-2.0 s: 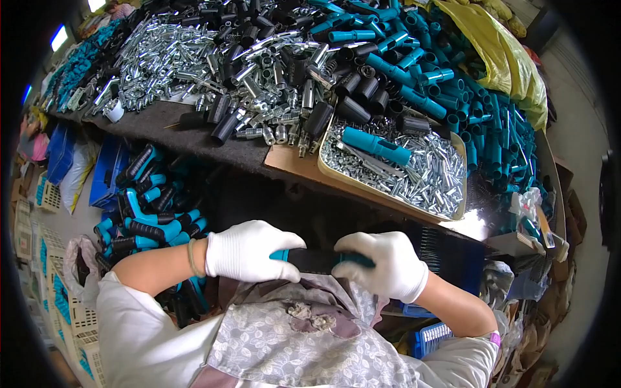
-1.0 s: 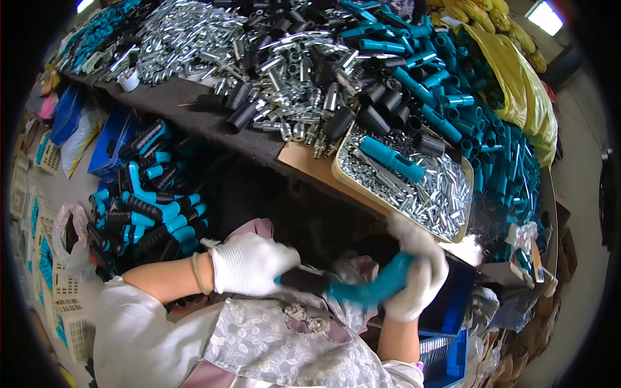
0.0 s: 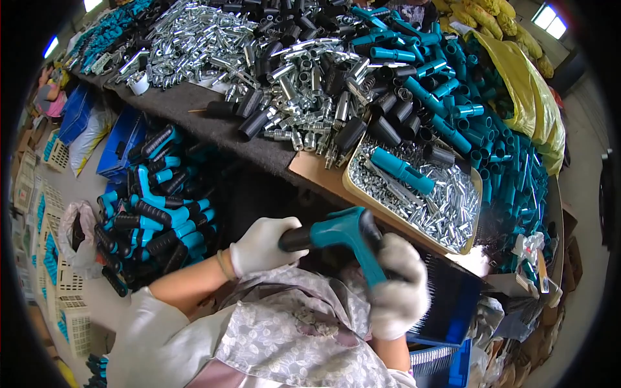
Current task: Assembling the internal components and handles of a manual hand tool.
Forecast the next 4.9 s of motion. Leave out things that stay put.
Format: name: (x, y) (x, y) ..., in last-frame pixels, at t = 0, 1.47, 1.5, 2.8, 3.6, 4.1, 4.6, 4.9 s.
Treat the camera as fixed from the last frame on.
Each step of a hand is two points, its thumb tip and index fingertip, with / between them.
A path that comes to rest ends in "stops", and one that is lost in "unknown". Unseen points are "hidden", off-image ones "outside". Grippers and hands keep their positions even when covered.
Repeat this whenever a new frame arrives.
teal and black pistol-grip tool: (342, 229) (300, 272) (299, 272) hidden (206, 180) (92, 167) (144, 202) hidden
left hand: (302, 255)/(299, 242) (297, 281)/(308, 257) (296, 280)/(308, 256) (313, 263)/(309, 254) (188, 205)/(184, 164) (80, 181)/(74, 162) (134, 204)/(131, 195) (187, 181)/(188, 161)
right hand: (360, 307)/(368, 283) (305, 250)/(307, 240) (305, 250)/(307, 240) (313, 233)/(312, 230) (349, 244)/(342, 240) (332, 249)/(328, 248) (326, 249)/(321, 247) (323, 249)/(317, 248)

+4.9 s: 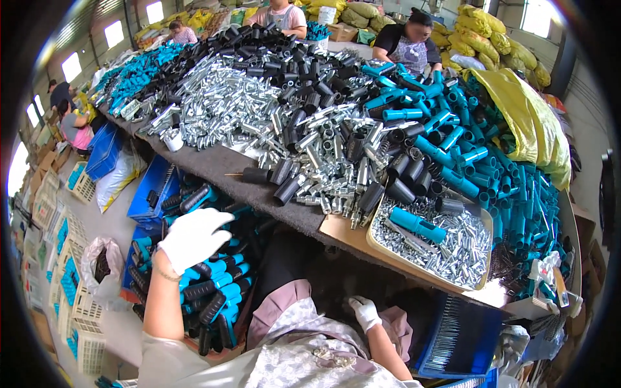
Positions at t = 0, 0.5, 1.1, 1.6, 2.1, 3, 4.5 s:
slotted steel cylinder: hidden hidden hidden (279, 120) (340, 298) (342, 312) (348, 290)
small steel insert: hidden hidden (313, 150) (320, 208) (344, 308) hidden hidden
left hand: (227, 237)/(228, 219) (304, 138)/(303, 134) (309, 125)/(307, 124) (258, 110)/(268, 112) (338, 290)/(339, 285) (343, 322)/(361, 297) (329, 275)/(334, 259)
right hand: (349, 298)/(344, 297) (324, 286)/(317, 282) (307, 167)/(317, 156) (333, 211)/(336, 204) (337, 312)/(346, 304) (436, 209)/(442, 215) (391, 314)/(385, 303)

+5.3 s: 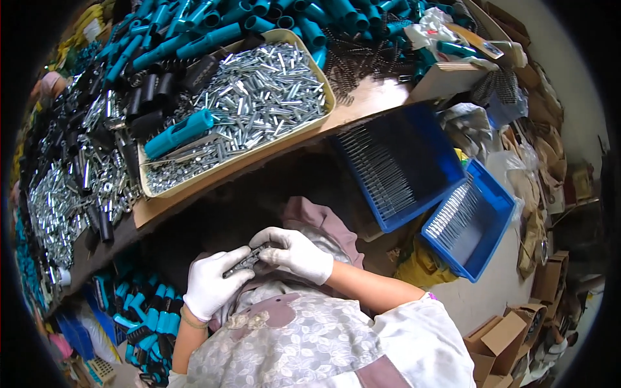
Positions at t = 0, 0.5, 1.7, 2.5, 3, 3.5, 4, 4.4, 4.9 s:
slotted steel cylinder: (243, 264) (244, 259) (256, 241) (194, 273) (202, 280) (217, 286) (223, 287) (209, 268) (196, 271)
wide coil spring: (264, 249) (263, 244) (272, 215) (205, 248) (216, 259) (235, 267) (240, 273) (219, 248) (205, 249)
flat steel bar: hidden hidden (331, 210) (217, 274) (263, 219) (248, 254) (248, 265) hidden hidden
teal slotted housing tube: (179, 134) (179, 134) (179, 134) (179, 134) (179, 134) (179, 134) (179, 134) (179, 134) (226, 182)
left hand: (251, 274)/(246, 249) (246, 270)/(243, 250) (262, 260)/(252, 228) (210, 287)/(183, 261) (211, 293)/(196, 271) (226, 294)/(212, 273) (234, 297)/(223, 275) (214, 284)/(200, 262) (205, 282)/(190, 264)
right hand: (261, 254)/(251, 247) (470, 182)/(470, 179) (349, 207)/(347, 199) (229, 266)/(226, 263) (281, 214)/(279, 209) (251, 259)/(249, 253) (242, 278)/(242, 260) (190, 163)/(192, 146) (253, 196)/(243, 159)

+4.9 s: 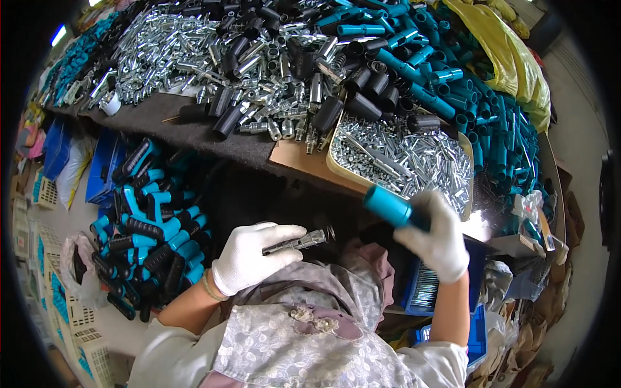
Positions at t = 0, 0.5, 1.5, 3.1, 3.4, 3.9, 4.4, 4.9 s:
slotted steel cylinder: (299, 242) (303, 263) (291, 279) hidden hidden hidden hidden hidden
teal slotted housing tube: (396, 210) (365, 268) (326, 284) (329, 263) (327, 264) (318, 270) (315, 278) (318, 272)
left hand: (298, 256)/(300, 232) (305, 275)/(312, 257) (304, 298)/(317, 270) (316, 276)/(324, 253) (311, 279)/(322, 253) (313, 283)/(324, 258) (309, 289)/(322, 265) (310, 279)/(327, 260)
right hand: (399, 232)/(415, 205) (374, 276)/(378, 255) (331, 284)/(322, 268) (424, 163)/(425, 161) (361, 246)/(360, 242) (335, 281)/(338, 271) (327, 291)/(336, 274) (326, 273)/(342, 259)

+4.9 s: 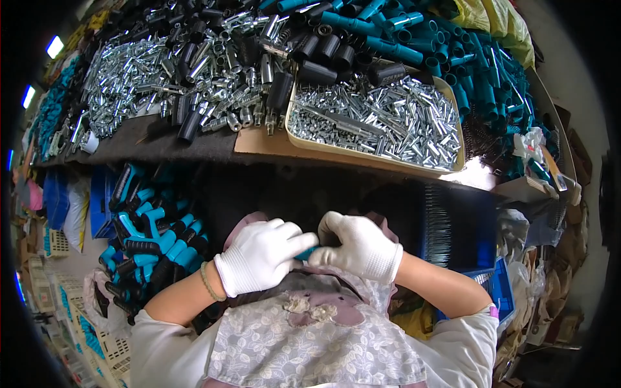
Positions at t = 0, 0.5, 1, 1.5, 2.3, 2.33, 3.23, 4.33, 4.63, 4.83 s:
teal slotted housing tube: (306, 254) (318, 251) (314, 248) (304, 231) (296, 233) (297, 234) (301, 238) (306, 224) (294, 222) (294, 211)
left hand: (300, 262)/(313, 239) (308, 268)/(310, 241) (304, 264)/(306, 237) (291, 251)/(292, 218) (291, 241)/(295, 187) (291, 241)/(297, 189) (294, 249)/(301, 199) (289, 247)/(293, 214) (284, 246)/(284, 215) (283, 242)/(285, 210)
right hand: (314, 254)/(329, 236) (331, 124)/(329, 123) (318, 127)/(319, 121) (332, 123)/(333, 116) (303, 224)/(306, 218) (304, 223)/(307, 217) (312, 247)/(304, 220) (331, 134)/(327, 129) (332, 128)/(332, 125) (340, 116)/(338, 111)

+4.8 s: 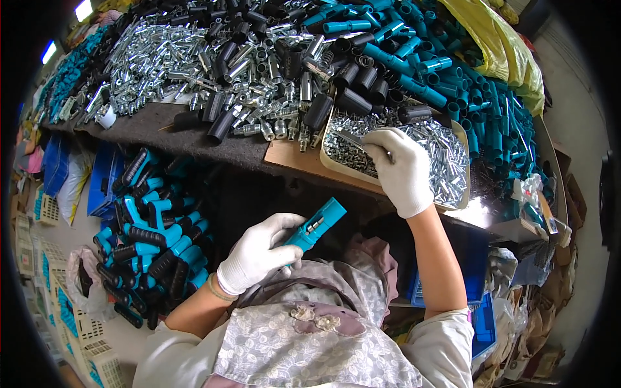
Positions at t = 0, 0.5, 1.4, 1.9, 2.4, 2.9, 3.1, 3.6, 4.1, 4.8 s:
slotted steel cylinder: hidden hidden (270, 273) (272, 280) (284, 281) hidden hidden hidden hidden hidden
teal slotted housing tube: (312, 227) (310, 212) (289, 219) (295, 232) (318, 238) (308, 246) (324, 244) (328, 247) (319, 242) (318, 235)
black grip sleeve: (415, 113) (415, 113) (415, 113) (408, 122) (361, 199) (327, 238) (330, 242) (334, 245) (326, 240) (325, 233)
thin dark coil spring: hidden hidden hidden hidden hidden hidden hidden hidden (418, 104) (355, 219)
left hand: (300, 254)/(302, 224) (301, 242)/(301, 212) (269, 216)/(293, 218) (280, 224)/(298, 235) (310, 245)/(319, 239) (329, 261)/(330, 229) (330, 264)/(325, 228) (333, 268)/(329, 230) (327, 265)/(320, 225) (324, 262)/(322, 217)
right hand: (370, 146)/(369, 141) (315, 230)/(323, 223) (359, 177)/(364, 168) (405, 137)/(409, 107) (364, 201)/(364, 174) (321, 252)/(328, 212) (359, 208)/(358, 194) (428, 107)/(433, 108) (432, 111)/(441, 114) (357, 230)/(338, 198)

